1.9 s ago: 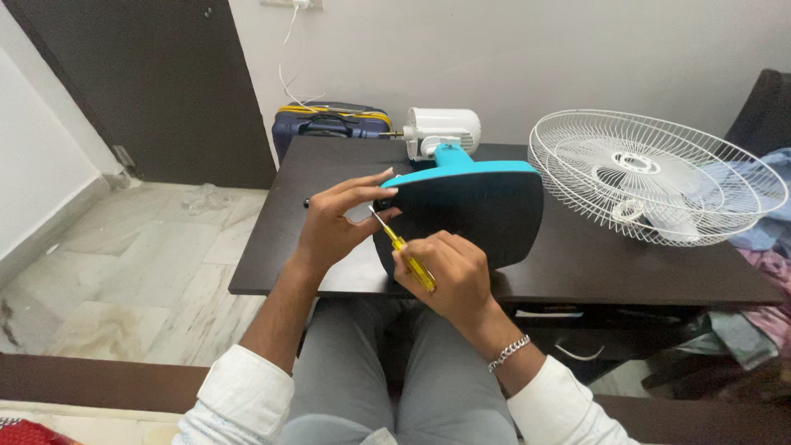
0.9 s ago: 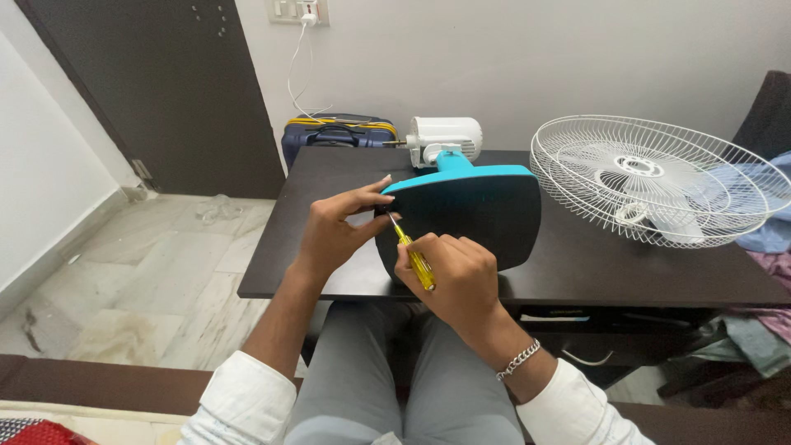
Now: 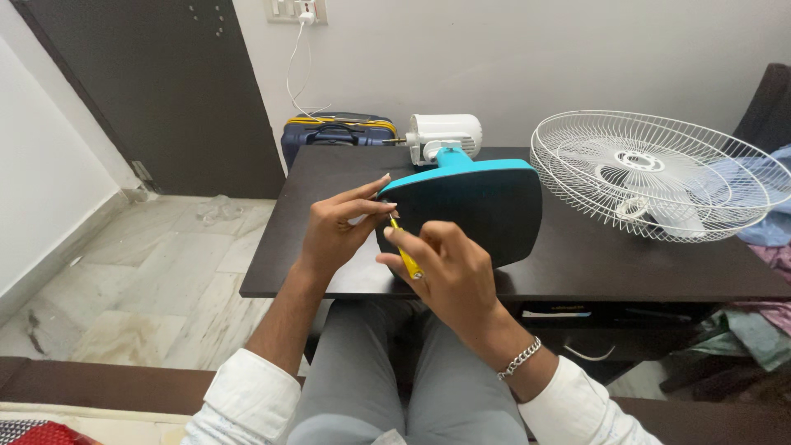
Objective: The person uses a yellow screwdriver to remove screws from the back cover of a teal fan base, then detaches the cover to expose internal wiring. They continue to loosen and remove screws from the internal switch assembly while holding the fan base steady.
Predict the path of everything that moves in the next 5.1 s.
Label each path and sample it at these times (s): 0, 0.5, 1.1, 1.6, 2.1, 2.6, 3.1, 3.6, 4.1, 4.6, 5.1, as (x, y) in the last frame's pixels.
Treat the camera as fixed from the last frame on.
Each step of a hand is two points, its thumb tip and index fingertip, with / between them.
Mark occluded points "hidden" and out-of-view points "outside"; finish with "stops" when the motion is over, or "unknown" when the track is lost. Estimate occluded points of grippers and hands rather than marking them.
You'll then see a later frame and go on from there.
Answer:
yellow screwdriver: (404, 250) (394, 233) (391, 239) (392, 238) (394, 238) (398, 245) (392, 237) stops
left hand: (386, 214)/(391, 202) (388, 214)/(391, 201) (388, 215)/(393, 196) (389, 215)/(387, 201) (389, 220)/(389, 198) (389, 215)/(394, 211) (390, 214)/(395, 212) (388, 214)/(398, 212) (395, 217)/(393, 190) (389, 214)/(372, 185) (393, 215)/(380, 189)
right hand: (380, 261)/(397, 234) (392, 261)/(380, 251) (384, 279)/(373, 271) (381, 275)/(374, 262) (377, 272)/(374, 258) (381, 272)/(364, 257) (380, 277)/(375, 265) (377, 281)/(380, 258) (388, 285)/(375, 273) (388, 281)/(380, 268) (392, 276)/(386, 262)

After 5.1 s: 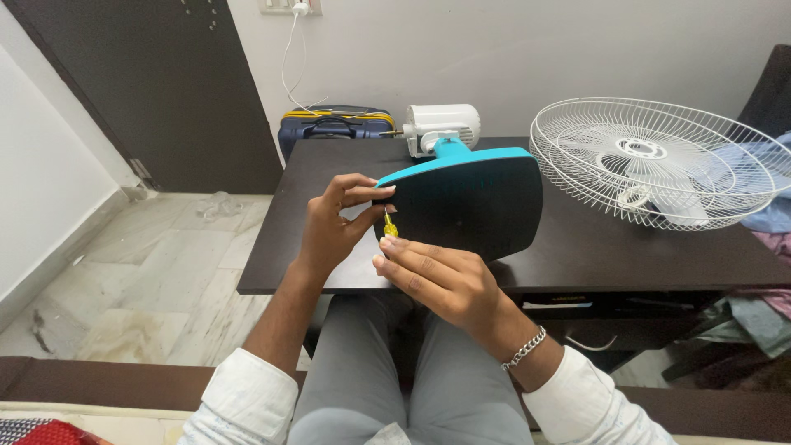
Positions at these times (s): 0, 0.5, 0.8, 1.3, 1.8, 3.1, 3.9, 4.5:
yellow screwdriver: (391, 231) (389, 231) (385, 227) (385, 228) (388, 232) (403, 254) (384, 251) (378, 256)
left hand: (387, 207)/(373, 181) (384, 207)/(390, 204) (383, 213)/(394, 209) (388, 208)/(390, 210) (391, 210)/(391, 207) (384, 224)/(394, 213) (375, 215)/(384, 207) (384, 223)/(389, 213)
right hand: (385, 270)/(378, 256) (386, 262)/(374, 250) (377, 267)/(360, 252) (380, 269)/(373, 255) (380, 270)/(363, 267) (379, 272)/(370, 257) (373, 261)/(358, 261) (370, 270)/(355, 269)

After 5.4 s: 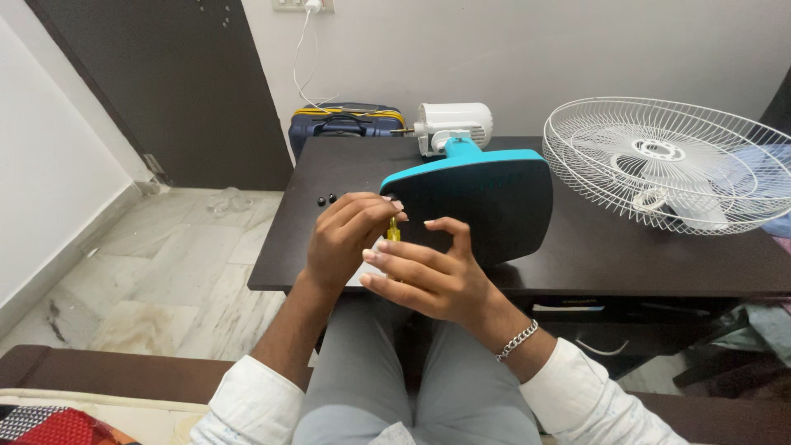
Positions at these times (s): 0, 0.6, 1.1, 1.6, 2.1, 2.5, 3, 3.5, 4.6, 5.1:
yellow screwdriver: (393, 234) (394, 254) (413, 240) (429, 229) (440, 229) (427, 231) (421, 241) (485, 240) (584, 233) (612, 246)
teal fan base with white motor: (466, 159) (466, 159) (466, 159) (466, 159) (466, 159) (466, 159) (466, 159) (466, 159) (493, 172) (498, 164)
black vented base cover: (467, 214) (467, 214) (467, 214) (467, 214) (467, 214) (467, 214) (467, 214) (467, 214) (492, 221) (492, 213)
black rubber foot with screw: (391, 198) (389, 201) (388, 204) (387, 207) (389, 203) (372, 200) (320, 203) (335, 206) (326, 202) (326, 202)
left hand: (397, 217)/(395, 207) (398, 209)/(393, 193) (397, 207)/(386, 195) (402, 207)/(384, 198) (399, 205)/(386, 198) (372, 209)/(373, 198) (318, 208)/(318, 200) (336, 205)/(338, 199) (433, 221)/(433, 181) (430, 208)/(416, 172)
right hand: (375, 281)/(370, 281) (384, 306)/(385, 304) (422, 253)/(416, 234) (420, 230)/(418, 208) (417, 226)/(419, 212) (405, 229)/(405, 216) (395, 240)/(402, 232) (459, 234)/(469, 231) (546, 237)/(556, 214) (569, 240)/(586, 223)

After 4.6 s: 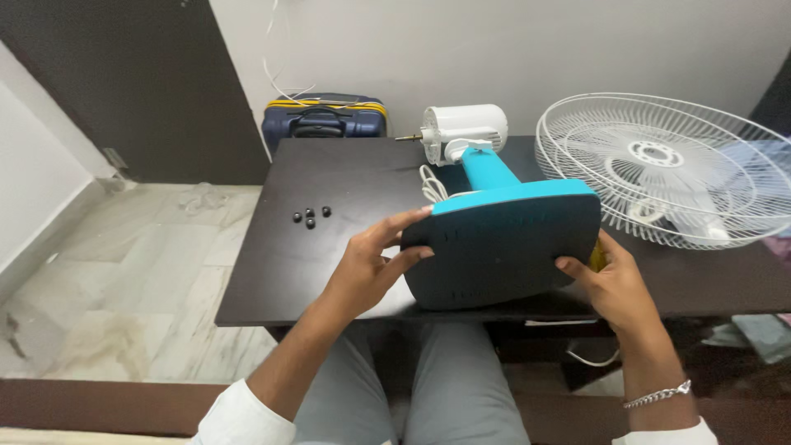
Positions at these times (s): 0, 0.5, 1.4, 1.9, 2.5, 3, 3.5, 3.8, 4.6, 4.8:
yellow screwdriver: (597, 255) (635, 277) (626, 267) (631, 307) (383, 356) (317, 258) (322, 271) (324, 258) stops
teal fan base with white motor: (498, 194) (506, 189) (510, 187) (497, 212) stops
black vented base cover: (499, 252) (501, 250) (508, 257) (503, 300) (272, 330) (276, 306) (284, 284) (291, 270) stops
black rubber foot with screw: (297, 216) (297, 216) (297, 216) (297, 216) (297, 216) (297, 216) (297, 216) (297, 216) (281, 208) (261, 224)
left hand: (430, 254)/(430, 210) (426, 242)/(409, 200) (422, 252)/(400, 241) (402, 296)/(398, 282) (167, 351)/(173, 345) (195, 326)/(216, 315) (209, 306)/(235, 282) (247, 225)/(253, 208) (281, 212)/(283, 197) (262, 230)/(269, 215)
right hand: (555, 259)/(564, 231) (585, 269)/(603, 248) (579, 261)/(601, 266) (580, 308)/(590, 287) (382, 358)/(361, 342) (318, 262)/(300, 251) (332, 270)/(312, 254) (342, 254)/(315, 240) stops

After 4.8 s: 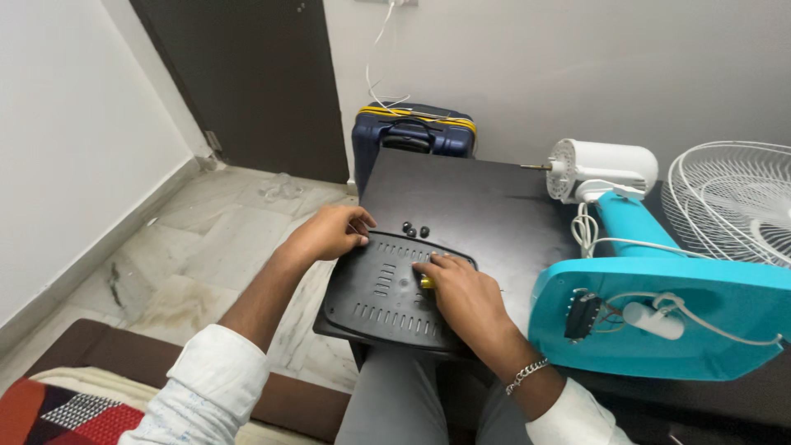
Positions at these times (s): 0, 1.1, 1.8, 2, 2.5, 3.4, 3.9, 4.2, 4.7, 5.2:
yellow screwdriver: (426, 282) (427, 279) (423, 234) (438, 229) (438, 230) (418, 226) (384, 236) (386, 234) (360, 214) (541, 222)
black vented base cover: (398, 287) (398, 287) (398, 287) (398, 287) (398, 287) (398, 287) (398, 287) (398, 287) (397, 289) (404, 232)
black rubber foot with screw: (412, 234) (412, 234) (412, 234) (412, 234) (412, 234) (378, 244) (359, 250) (358, 241) (387, 160) (387, 160)
black rubber foot with screw: (365, 234) hidden (391, 153) stops
black rubber foot with screw: (407, 226) (402, 226) (354, 246) (351, 249) hidden hidden hidden hidden (391, 158) (391, 158)
black rubber foot with screw: (424, 231) (424, 231) (424, 231) (424, 231) (426, 233) (404, 232) (370, 245) (367, 248) (393, 163) (393, 163)
left hand: (364, 240)/(372, 225) (400, 224)/(404, 219) (351, 252)/(355, 246) (353, 252)/(355, 241) (406, 229)/(412, 215) (367, 235)/(367, 227) (358, 253)/(362, 244) (357, 256)/(360, 235) (410, 348)/(416, 326) (412, 276)/(417, 263)
right hand: (444, 282)/(419, 263) (441, 279)/(419, 266) (435, 237)/(419, 223) (445, 237)/(434, 218) (433, 235)/(434, 223) (402, 238)/(406, 228) (372, 251)/(372, 239) (369, 247)/(372, 231) (349, 215)/(336, 193) (499, 246)/(523, 208)

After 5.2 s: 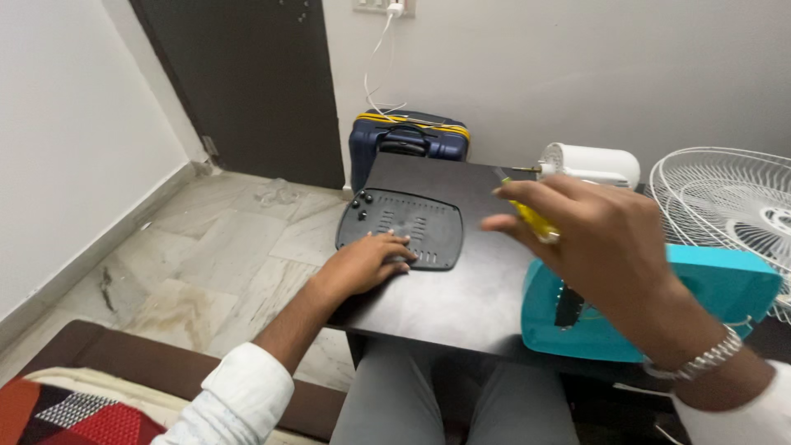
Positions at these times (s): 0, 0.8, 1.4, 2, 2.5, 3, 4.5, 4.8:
yellow screwdriver: (526, 211) (653, 259) (658, 263) (771, 263) (759, 293) (704, 299) (554, 342) (549, 350)
teal fan base with white motor: (637, 287) (618, 267) (621, 270) (631, 268) (622, 268) (596, 264) stops
black vented base cover: (400, 229) (410, 184) (417, 179) stops
left hand: (408, 270)/(413, 258) (416, 214)/(421, 206) (434, 203)/(435, 182) outside outside (525, 273)/(519, 246) (514, 281)/(503, 240) (513, 284)/(488, 232)
right hand: (489, 233)/(511, 199) (609, 271)/(643, 246) (618, 270)/(646, 251) (725, 258)/(751, 249) (756, 292)/(744, 278) (706, 305)/(687, 284) (535, 334)/(542, 326) (528, 340)/(552, 339)

